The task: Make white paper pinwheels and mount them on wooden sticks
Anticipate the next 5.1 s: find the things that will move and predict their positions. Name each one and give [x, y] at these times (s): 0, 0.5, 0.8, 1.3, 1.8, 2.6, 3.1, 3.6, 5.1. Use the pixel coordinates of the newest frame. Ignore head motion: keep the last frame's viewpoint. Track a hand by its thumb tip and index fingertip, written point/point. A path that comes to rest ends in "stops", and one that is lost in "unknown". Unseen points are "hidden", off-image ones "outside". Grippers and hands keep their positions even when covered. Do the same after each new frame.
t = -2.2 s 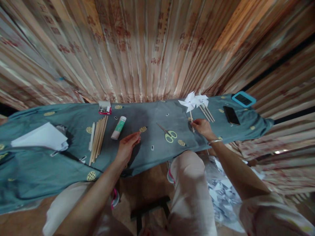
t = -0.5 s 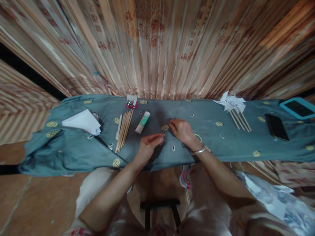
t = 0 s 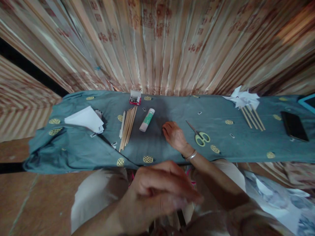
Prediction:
white paper square: [86, 118] [86, 118] [86, 118] [86, 118] [86, 118] [86, 117] [99, 117] [161, 131] [172, 138]
left hand: [186, 200]/[195, 204] [127, 160]/[128, 158] [103, 122]/[100, 121] [102, 126]/[97, 122] [99, 124]/[99, 122] [96, 126]/[94, 124] [102, 121]/[101, 121] [167, 143]/[169, 144] [164, 155]/[168, 151]
right hand: [164, 129]/[161, 131] [164, 129]/[161, 131] [164, 130]/[161, 131] [164, 129]/[161, 131] [164, 129]/[161, 131] [164, 129]/[161, 131] [164, 129]/[161, 131] [175, 127]/[170, 127] [176, 150]/[172, 142]

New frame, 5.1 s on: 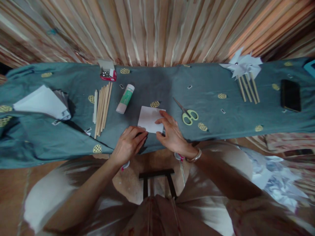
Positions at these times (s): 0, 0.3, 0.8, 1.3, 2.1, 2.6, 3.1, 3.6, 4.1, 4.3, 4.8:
white paper square: [151, 119] [151, 120] [152, 119] [152, 120] [154, 117] [153, 115] [157, 127] [155, 129] [151, 125] stops
left hand: [145, 139]/[150, 134] [145, 139]/[149, 133] [144, 140]/[150, 133] [135, 136]/[137, 132] [147, 131]/[151, 127] [137, 114]/[137, 115] [143, 123]/[142, 128] [151, 142]/[155, 137] [144, 133]/[143, 122] [147, 139]/[153, 127] [156, 148]/[157, 130]
right hand: [159, 132]/[155, 124] [165, 133]/[158, 124] [164, 133]/[154, 131] [167, 135]/[156, 134] [173, 116]/[167, 113] [175, 116]/[172, 99] [171, 131]/[161, 129] [166, 134]/[159, 133] [160, 122]/[160, 124] stops

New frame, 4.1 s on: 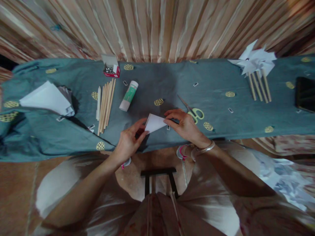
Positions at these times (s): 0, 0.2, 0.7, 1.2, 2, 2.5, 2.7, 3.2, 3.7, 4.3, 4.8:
left hand: [147, 132]/[146, 120] [150, 137]/[157, 125] [159, 146]/[161, 129] [158, 146]/[160, 128] [157, 145]/[161, 127] [157, 145]/[160, 127] [157, 145]/[161, 127] [152, 145]/[158, 128] [143, 147]/[149, 135] [139, 138]/[141, 138] [149, 123]/[144, 109]
right hand: [164, 120]/[164, 123] [164, 119]/[164, 122] [163, 118]/[164, 121] [165, 117]/[163, 117] [174, 119]/[170, 117] [168, 132]/[158, 130] [166, 133]/[157, 130] [169, 132]/[160, 128] [176, 127]/[169, 125] [170, 122]/[165, 114] [165, 122]/[158, 124]

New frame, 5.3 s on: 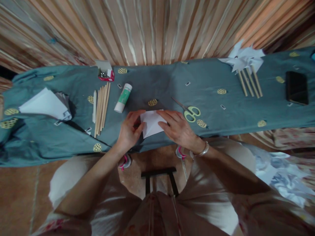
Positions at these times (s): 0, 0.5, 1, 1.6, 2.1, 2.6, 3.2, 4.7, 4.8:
white paper square: [152, 123] [159, 125] [157, 128] [156, 126] stops
left hand: [143, 123]/[145, 113] [150, 129]/[154, 126] [148, 134]/[152, 131] [148, 129]/[149, 124] [160, 144]/[165, 129] [161, 144]/[164, 126] [161, 145]/[163, 126] [160, 145]/[161, 127] [158, 145]/[159, 127]
right hand: [163, 126]/[158, 126] [168, 126]/[164, 125] [168, 133]/[163, 132] [166, 128]/[164, 127] [166, 126]/[164, 125] [166, 125]/[165, 125] [166, 125]/[165, 124] [164, 137]/[160, 133] [165, 136]/[162, 133]

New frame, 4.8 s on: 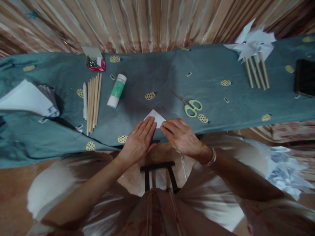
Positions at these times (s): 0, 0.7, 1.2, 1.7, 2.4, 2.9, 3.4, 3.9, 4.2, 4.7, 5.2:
white paper square: [154, 120] [153, 121] [154, 121] [154, 121] [152, 121] [145, 106] [141, 107] [131, 100] [130, 101] [109, 69] [121, 81]
green-handled scissors: [188, 104] [188, 104] [188, 104] [188, 104] [188, 104] [188, 104] [188, 104] [185, 104] [179, 103] [156, 101] [149, 114]
left hand: [156, 142]/[157, 123] [138, 145]/[140, 128] [147, 144]/[150, 128] [142, 142]/[146, 129] [134, 124]/[136, 122] [139, 106]/[141, 107] [141, 111]/[138, 115] [126, 102]/[126, 102] [126, 102]/[126, 104] [106, 75]/[107, 79] [119, 84]/[119, 83]
right hand: [164, 133]/[160, 129] [174, 131]/[170, 132] [174, 131]/[171, 132] [175, 131]/[172, 133] [158, 122]/[158, 116] [154, 112]/[151, 113] [161, 110]/[150, 107] [190, 111]/[189, 102] [183, 108]/[181, 100] [154, 105]/[149, 104] [148, 123]/[142, 119]

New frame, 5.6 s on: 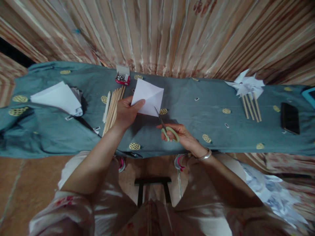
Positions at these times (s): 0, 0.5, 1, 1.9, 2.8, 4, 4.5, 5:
white paper square: [148, 98] [148, 98] [149, 99] [149, 99] [150, 100] [152, 103] [152, 103] [149, 100]
left hand: [146, 100]/[144, 100] [146, 100]/[145, 101] [148, 101]/[147, 101] [147, 101]/[146, 102] [149, 102]/[147, 103] [150, 105]/[149, 106] [151, 105]/[149, 107] [148, 101]/[146, 102]

